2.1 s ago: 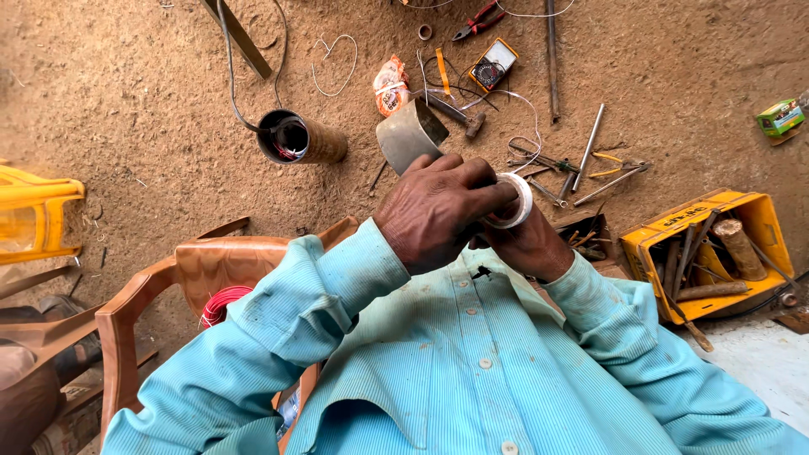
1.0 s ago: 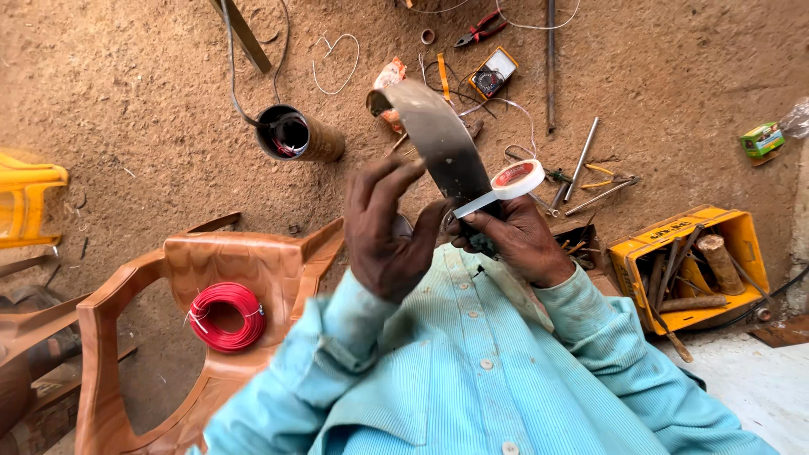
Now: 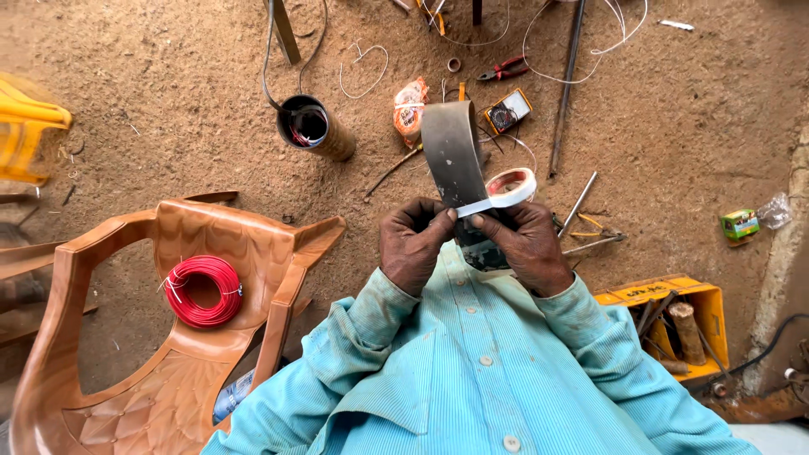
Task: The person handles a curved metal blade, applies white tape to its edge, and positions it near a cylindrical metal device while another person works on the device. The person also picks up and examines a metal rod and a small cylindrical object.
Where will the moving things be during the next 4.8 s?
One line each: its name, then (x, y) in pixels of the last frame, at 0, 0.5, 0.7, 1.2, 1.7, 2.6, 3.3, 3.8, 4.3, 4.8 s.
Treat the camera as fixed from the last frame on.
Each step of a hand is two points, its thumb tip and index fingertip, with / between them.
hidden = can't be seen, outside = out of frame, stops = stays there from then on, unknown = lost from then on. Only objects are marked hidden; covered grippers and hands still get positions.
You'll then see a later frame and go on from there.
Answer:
long flexible dark and clear blade strip: (470, 209) (513, 189) (521, 190) (508, 184) (515, 188) (523, 186) (496, 198) (426, 201) (450, 225) (447, 226)
white tape roll: (511, 187) (555, 161) (559, 154) (545, 151) (556, 158) (545, 156) (509, 171) (439, 191) hidden hidden
left hand: (452, 216)/(453, 217) (496, 197)/(494, 204) (500, 196)/(498, 203) (487, 189)/(485, 197) (498, 189)/(495, 196) (513, 193)/(510, 201) (488, 209)/(483, 212) (455, 218)/(457, 218) (417, 227)/(395, 214) (421, 241)/(416, 222)
right hand: (476, 225)/(473, 213) (556, 166)/(528, 169) (563, 158)/(532, 168) (547, 173)/(525, 165) (546, 179)/(530, 174) (544, 189)/(538, 175) (516, 197)/(517, 183) (453, 245)/(455, 196) (477, 220)/(461, 205) (473, 225)/(461, 208)

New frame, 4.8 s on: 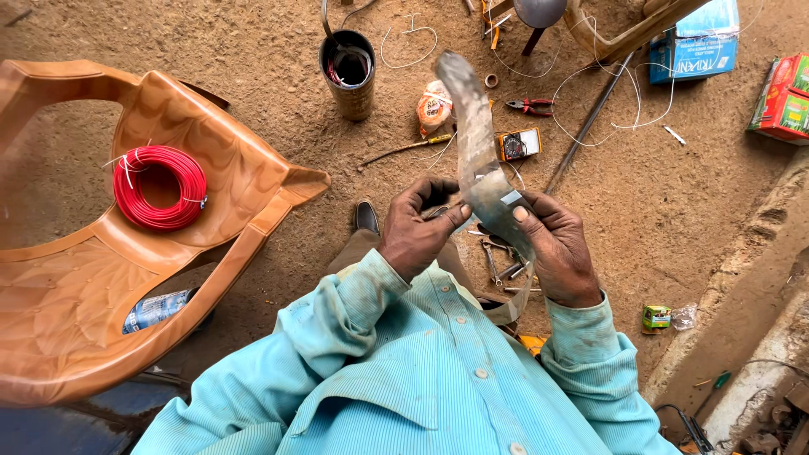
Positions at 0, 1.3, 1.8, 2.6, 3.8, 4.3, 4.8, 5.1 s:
long flexible dark and clear blade strip: (494, 206) (477, 202) (475, 202) (479, 191) (486, 216) (487, 212) (485, 223) (483, 210)
white tape roll: hidden (458, 238) (460, 243) (487, 237) (530, 216) (530, 211) (521, 198) (508, 190)
left hand: (468, 209)/(465, 190) (459, 226)/(461, 227) (463, 219)/(463, 227) (474, 212)/(478, 218) (472, 233)/(478, 231) (484, 226)/(483, 228) (479, 225)/(482, 225) (479, 219)/(480, 221)
right hand: (518, 214)/(510, 195) (471, 212)/(478, 198) (476, 224)/(477, 203) (482, 222)/(494, 207) (532, 196)/(544, 195) (535, 190)/(548, 192) (521, 186)/(525, 188) (515, 218)/(529, 203)

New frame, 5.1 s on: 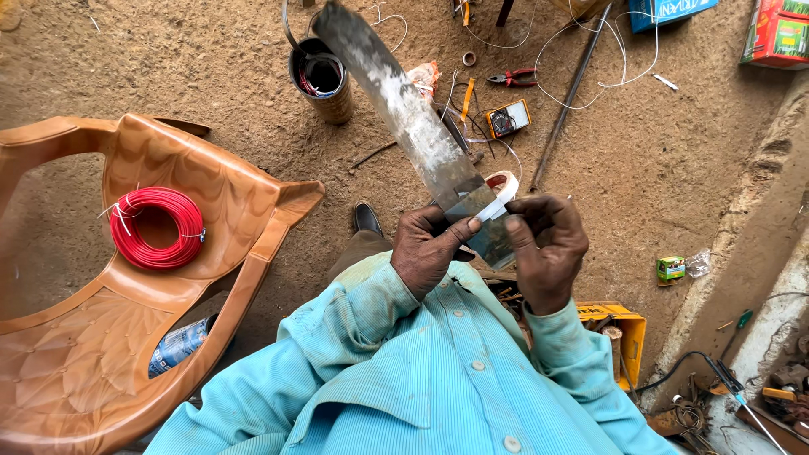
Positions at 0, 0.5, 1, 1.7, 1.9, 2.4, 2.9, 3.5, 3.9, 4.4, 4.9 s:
long flexible dark and clear blade strip: (478, 212) (473, 212) (478, 215) (455, 226) (448, 226) (449, 212) (455, 210) (455, 220) (454, 221) (458, 209) (464, 205)
white tape roll: (499, 190) (490, 187) (445, 240) (429, 240) (427, 244) (422, 254) (432, 249) (426, 249) (422, 249) (416, 249) (438, 244)
left hand: (475, 222)/(476, 222) (461, 237)/(468, 188) (469, 252)/(471, 225) (417, 242)/(430, 224) (430, 228)/(440, 217) (421, 242)/(432, 236) (437, 253)/(443, 230) (451, 247)/(455, 238) (437, 264)/(442, 208) (428, 263)/(437, 237) (452, 256)/(449, 228)
right hand: (511, 217)/(522, 199) (496, 216)/(506, 196) (508, 204)/(512, 185) (474, 221)/(465, 213) (468, 222)/(461, 216) (466, 209)/(461, 204) (468, 203)/(467, 199) (463, 236)/(460, 217) (452, 248)/(450, 217) (450, 233)/(453, 201) (451, 220)/(464, 201)

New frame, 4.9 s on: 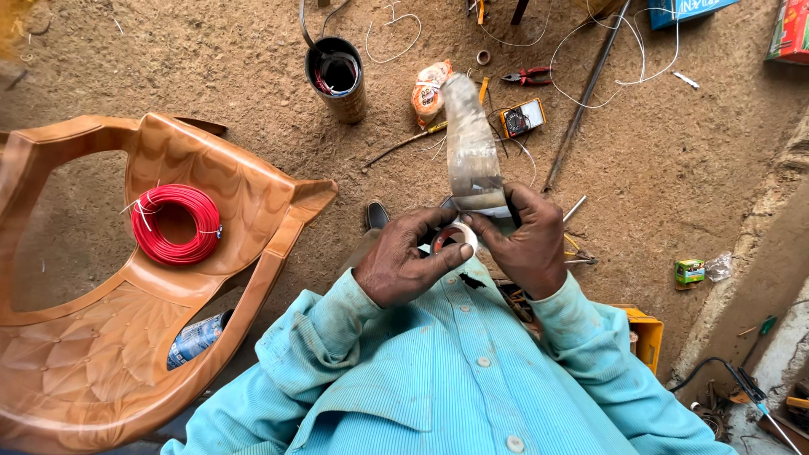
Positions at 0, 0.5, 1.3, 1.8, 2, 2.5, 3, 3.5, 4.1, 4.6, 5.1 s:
long flexible dark and clear blade strip: (480, 202) (479, 198) (464, 212) (458, 227) (463, 231) (463, 232) (471, 218) (485, 217) (484, 210) (471, 165) (493, 108)
white tape roll: (454, 241) (458, 235) hidden hidden hidden (447, 257) (454, 264) (455, 257) (453, 261) (443, 217) (475, 165)
left hand: (468, 253)/(464, 225) (485, 255)/(474, 231) (463, 231)/(463, 200) (449, 249)/(450, 215) (438, 242)/(449, 219) (451, 236)/(459, 229) (459, 251)/(461, 251) (458, 248)/(465, 240) (459, 249)/(462, 243) (447, 213)/(441, 211) (478, 155)/(466, 160)
right hand: (467, 217)/(480, 198) (475, 223)/(477, 213) (477, 222)/(474, 197) (480, 231)/(477, 209) (478, 232)/(476, 218) (486, 228)/(484, 217) (491, 215)/(492, 206) (482, 244)/(475, 216) (479, 239)/(474, 223) (461, 198)/(453, 193) (469, 145)/(465, 132)

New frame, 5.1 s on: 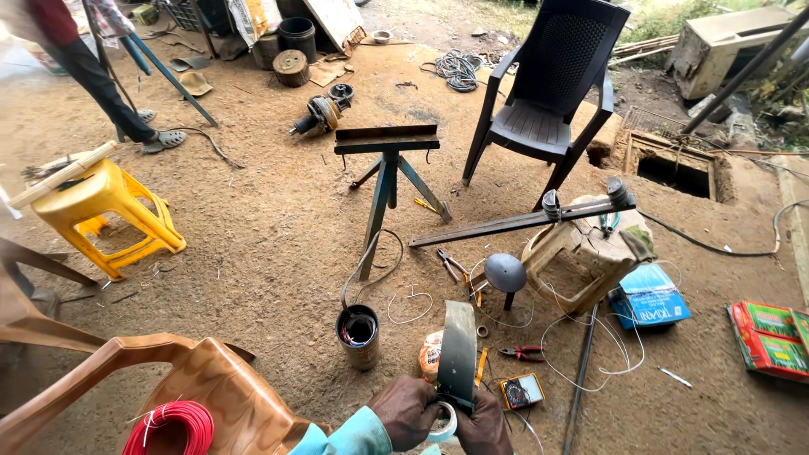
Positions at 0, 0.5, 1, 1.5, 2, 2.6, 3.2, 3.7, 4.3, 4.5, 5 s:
long flexible dark and clear blade strip: (456, 377) (479, 354) (475, 330) (422, 348) (409, 374) (338, 337) (273, 249) (204, 211) (111, 195) (113, 183) (174, 122)
white tape roll: (440, 421) (473, 399) (458, 395) (412, 393) (286, 424) (218, 431) (218, 431) (218, 431) (218, 431) (218, 431) hidden
left hand: (439, 411)/(431, 415) (485, 405)/(494, 402) (451, 382)/(451, 369) (409, 376)/(422, 378) (275, 422)/(271, 424) (283, 453)/(273, 453) (211, 295)/(218, 293) (107, 264)/(98, 263) outside outside (77, 144)/(68, 135)
right hand: (442, 404)/(440, 393) (462, 373)/(461, 367) (472, 331)/(464, 325) (438, 314)/(406, 301) (414, 328)/(398, 333) (355, 285)/(336, 290) (306, 212)/(287, 211) (284, 171)/(274, 171) (231, 140)/(230, 138) (230, 129)/(229, 124) (219, 81)/(210, 69)

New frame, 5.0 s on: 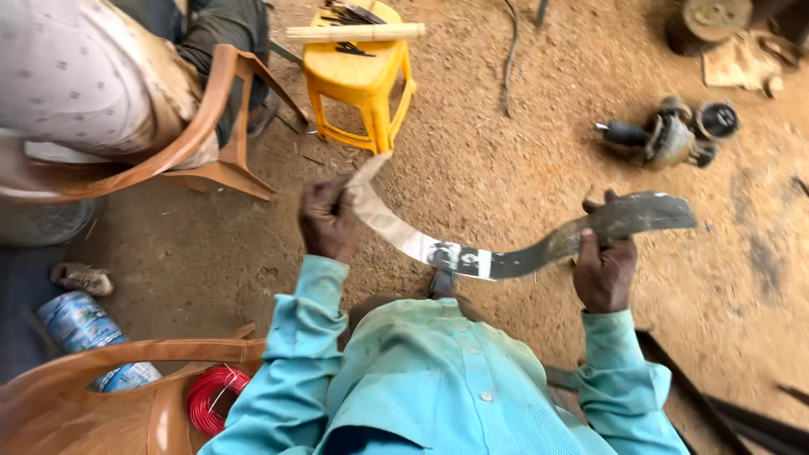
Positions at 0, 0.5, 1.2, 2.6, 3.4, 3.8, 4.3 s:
long flexible dark and clear blade strip: (468, 262) (476, 149) outside outside outside outside outside
left hand: (347, 193)/(347, 176) (396, 77)/(392, 67) outside outside outside outside outside
right hand: (588, 233)/(599, 201) (596, 116)/(609, 83) outside outside outside outside outside

